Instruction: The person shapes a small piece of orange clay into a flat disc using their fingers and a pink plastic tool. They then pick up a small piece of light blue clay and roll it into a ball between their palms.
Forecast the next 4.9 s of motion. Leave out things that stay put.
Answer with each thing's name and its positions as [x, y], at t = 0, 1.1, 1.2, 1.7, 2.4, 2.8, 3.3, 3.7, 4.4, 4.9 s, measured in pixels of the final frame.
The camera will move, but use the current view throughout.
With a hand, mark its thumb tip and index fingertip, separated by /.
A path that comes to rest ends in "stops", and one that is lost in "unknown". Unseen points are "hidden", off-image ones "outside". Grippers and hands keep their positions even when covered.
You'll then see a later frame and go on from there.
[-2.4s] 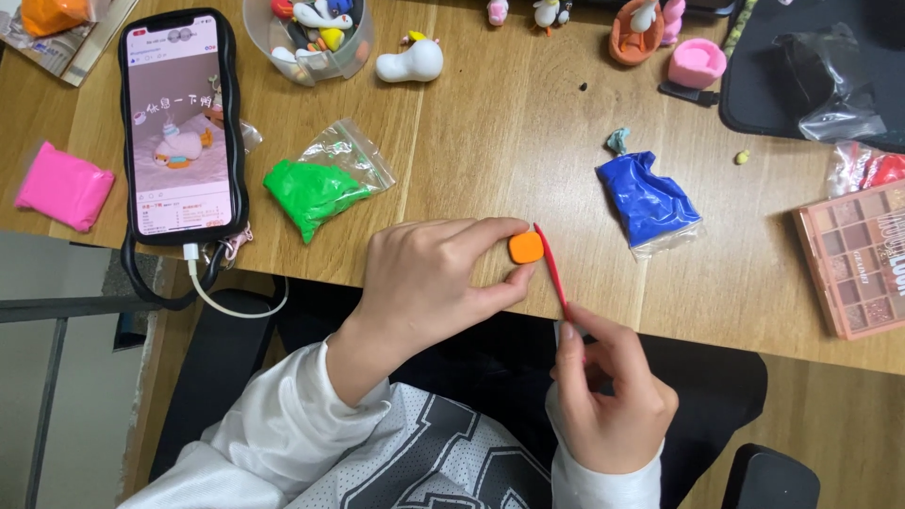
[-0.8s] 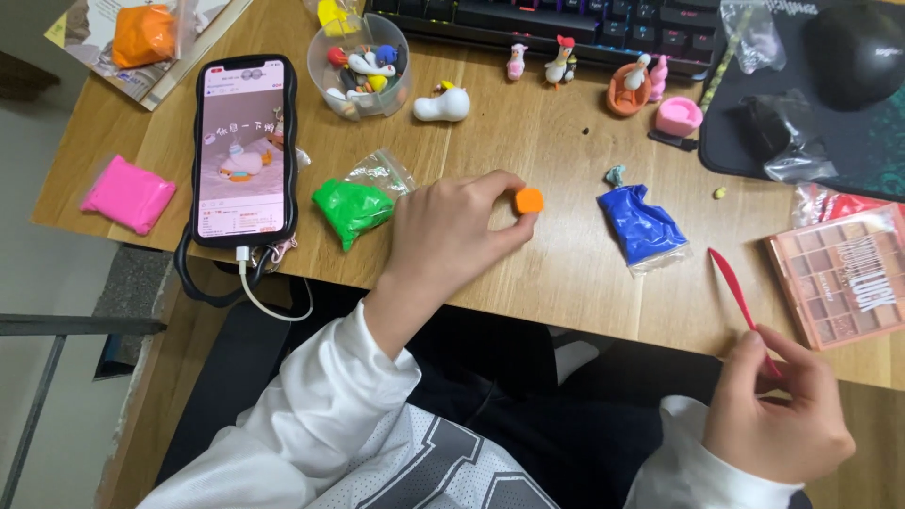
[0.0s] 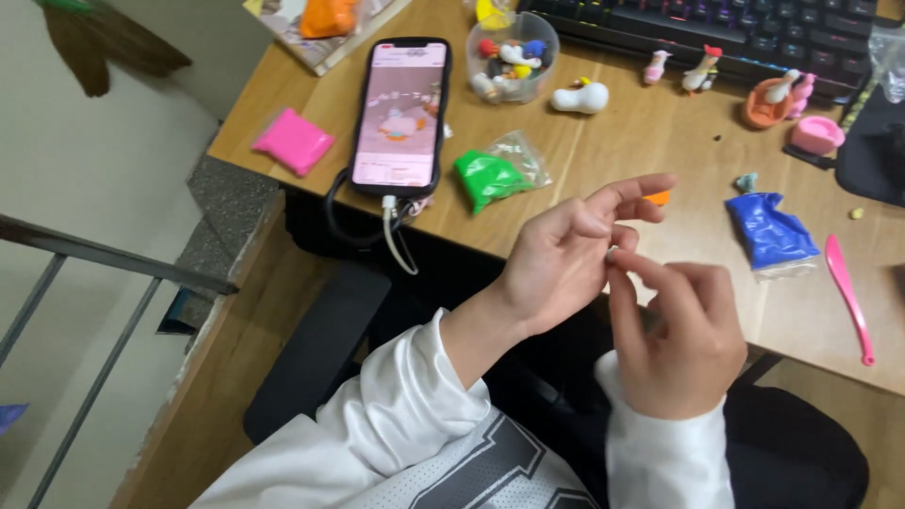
light blue clay ball: hidden [603, 385] [599, 379] [664, 325] [744, 259] hidden hidden hidden hidden [714, 204]
light blue clay scrap: hidden hidden hidden [594, 276] hidden hidden [641, 145] stops
left hand: [600, 231]/[669, 186] [597, 408]/[602, 399] [591, 404]/[595, 395] [593, 281]/[595, 271] [620, 169]/[659, 132] [665, 186]/[701, 173] [691, 251]/[717, 227] [702, 229]/[716, 217] [694, 235]/[712, 197] [740, 219]/[720, 171]
right hand: [622, 263]/[624, 254] [622, 370]/[608, 363] [617, 366]/[606, 360] [695, 295]/[696, 286] [765, 253]/[762, 225] [742, 238]/[733, 232] [696, 228]/[687, 225] [713, 229]/[690, 227] [701, 226]/[687, 228] [708, 206]/[705, 190]

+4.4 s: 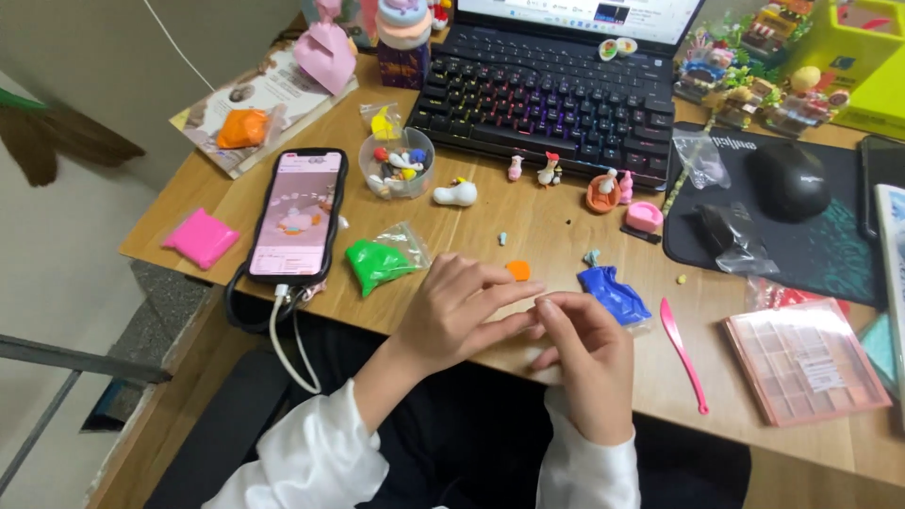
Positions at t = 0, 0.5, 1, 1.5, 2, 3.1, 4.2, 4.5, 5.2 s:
light blue clay ball: hidden [552, 285] hidden hidden hidden [522, 352] [521, 366] [521, 376] [520, 376]
left hand: [531, 314]/[535, 283] [557, 300]/[544, 260] [531, 272]/[531, 234] [509, 303]/[513, 263] [534, 301]/[538, 274] [524, 354]/[530, 337] [520, 371]/[521, 345] [521, 378]/[528, 362] [522, 383]/[526, 362]
right hand: [545, 305]/[539, 305] [547, 287]/[545, 273] [569, 292]/[557, 298] [545, 264]/[534, 279] [546, 284]/[534, 295] [537, 353]/[518, 358] [526, 371]/[513, 363] [532, 379]/[522, 378] [530, 378]/[527, 377]

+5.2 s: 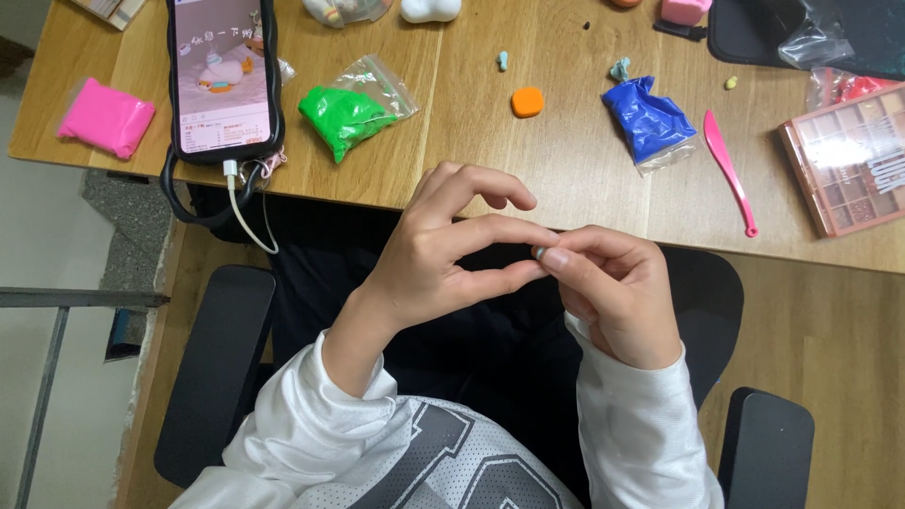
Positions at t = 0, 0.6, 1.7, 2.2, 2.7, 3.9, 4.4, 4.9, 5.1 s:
light blue clay ball: [539, 253] [534, 254] [545, 243] [538, 260] [538, 264] hidden hidden [572, 216] [571, 225]
light blue clay scrap: [502, 61] [502, 61] [502, 61] [502, 61] [502, 61] [502, 61] [563, 115] [568, 211] [560, 165]
left hand: [545, 261]/[549, 235] [539, 260]/[546, 237] [550, 261]/[551, 216] [541, 263]/[553, 242] [539, 266]/[543, 247] [495, 74]/[496, 54] [557, 117]/[555, 105] [569, 222]/[577, 193] [566, 219]/[566, 213]
right hand: [549, 253]/[545, 252] [544, 256]/[534, 253] [554, 246]/[540, 242] [548, 259]/[539, 261] [552, 262]/[542, 262] [588, 241]/[573, 234] [612, 218]/[593, 210] [578, 223]/[568, 216] [576, 221]/[561, 224]

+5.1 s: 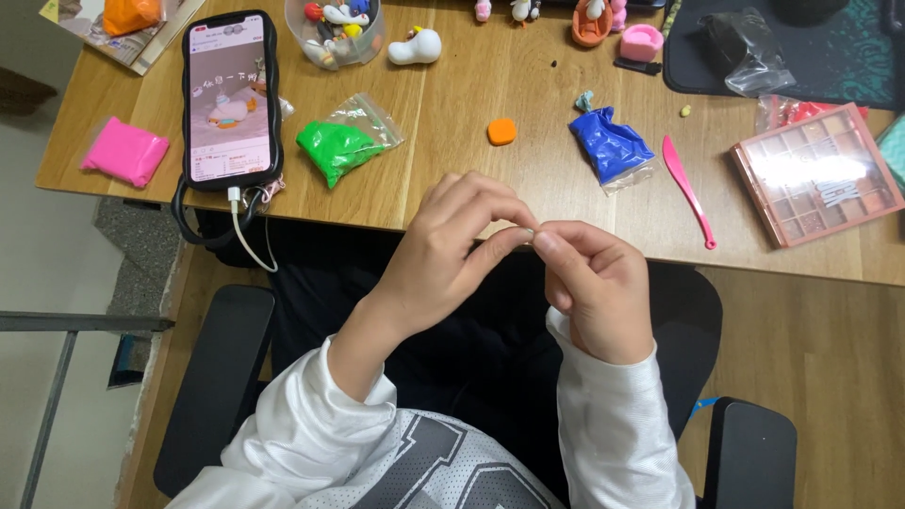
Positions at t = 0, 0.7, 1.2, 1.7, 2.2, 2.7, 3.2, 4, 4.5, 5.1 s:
light blue clay ball: [534, 236] [570, 226] hidden hidden hidden hidden hidden hidden hidden [472, 300]
light blue clay scrap: [524, 184] [511, 84] [503, 86] stops
left hand: [525, 230]/[526, 225] [485, 84]/[515, 71] [528, 256]/[551, 223] [402, 222]/[467, 172] [404, 241]/[477, 194] [327, 245]/[418, 154] [307, 200]/[408, 108] [403, 164]/[524, 128] [447, 184]/[555, 156] [432, 202]/[538, 179]
right hand: [541, 234]/[530, 237] [563, 235]/[553, 211] [559, 250]/[525, 234] [440, 317]/[419, 283] [391, 357]/[437, 207] [341, 454]/[394, 241] [411, 307]/[484, 117] [369, 330]/[450, 155] [378, 274]/[430, 141] [477, 296]/[480, 277]

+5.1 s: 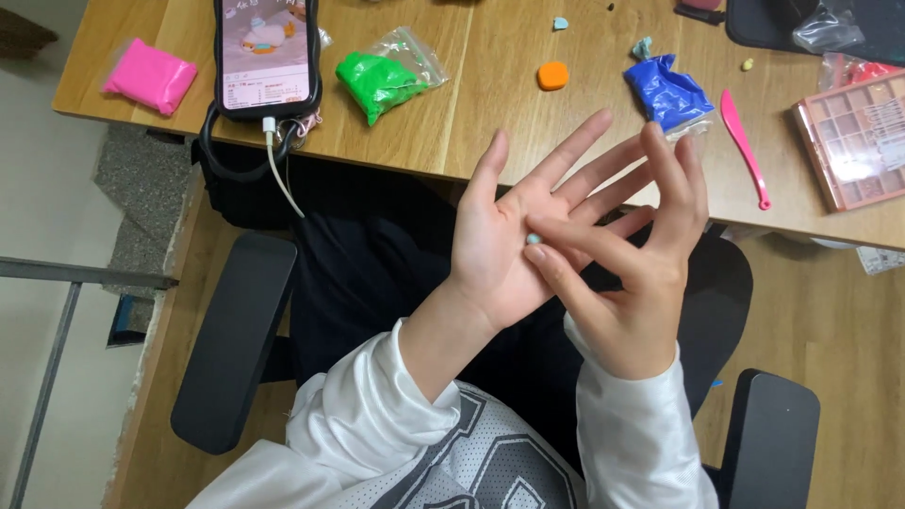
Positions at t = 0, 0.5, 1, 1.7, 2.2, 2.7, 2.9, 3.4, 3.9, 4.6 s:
light blue clay ball: [533, 239] [590, 243] [576, 249] [580, 259] [585, 265] [590, 253] [592, 250] [588, 242] [594, 254] [590, 241]
left hand: [504, 127]/[611, 114] [585, 259]/[599, 207] [578, 258]/[587, 234] [580, 267]/[585, 242] [573, 276]/[573, 229] [579, 260]/[581, 246] [583, 263]/[588, 242] [579, 253]/[581, 239] [584, 264]/[586, 247] [580, 251]/[579, 242]
right hand: [538, 236]/[544, 214] [595, 244]/[576, 237] [608, 250]/[567, 253] [601, 264]/[564, 262] [588, 274]/[584, 265] [598, 259]/[597, 259] [606, 250]/[602, 263] [601, 243]/[611, 244] [610, 249]/[612, 258] [622, 249]/[613, 248]

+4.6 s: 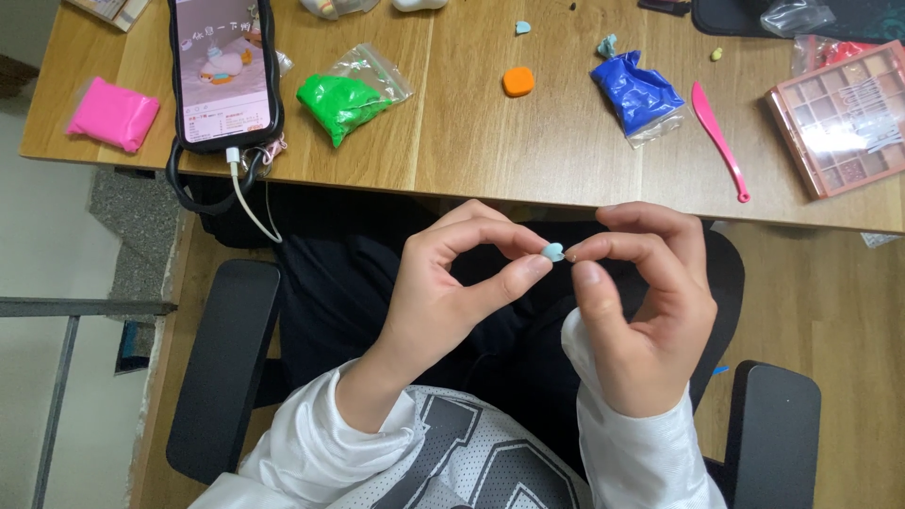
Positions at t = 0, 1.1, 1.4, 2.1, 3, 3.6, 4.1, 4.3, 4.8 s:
light blue clay ball: [553, 252] [488, 191] [430, 179] [437, 171] [463, 173] [499, 188] [530, 202] [537, 199] [525, 231]
left hand: [544, 263]/[542, 254] [486, 201]/[486, 187] [426, 188]/[427, 180] [433, 180]/[434, 173] [457, 186]/[457, 175] [490, 200]/[495, 192] [522, 210]/[524, 201] [523, 208]/[524, 192] [528, 234]/[538, 199]
right hand: [585, 258]/[578, 258] [575, 138]/[562, 144] [523, 2]/[534, 2] [545, 21]/[562, 15] [581, 54]/[607, 66] [609, 101]/[612, 75] [532, 204]/[532, 185] [541, 200]/[540, 190] [544, 229]/[516, 252]

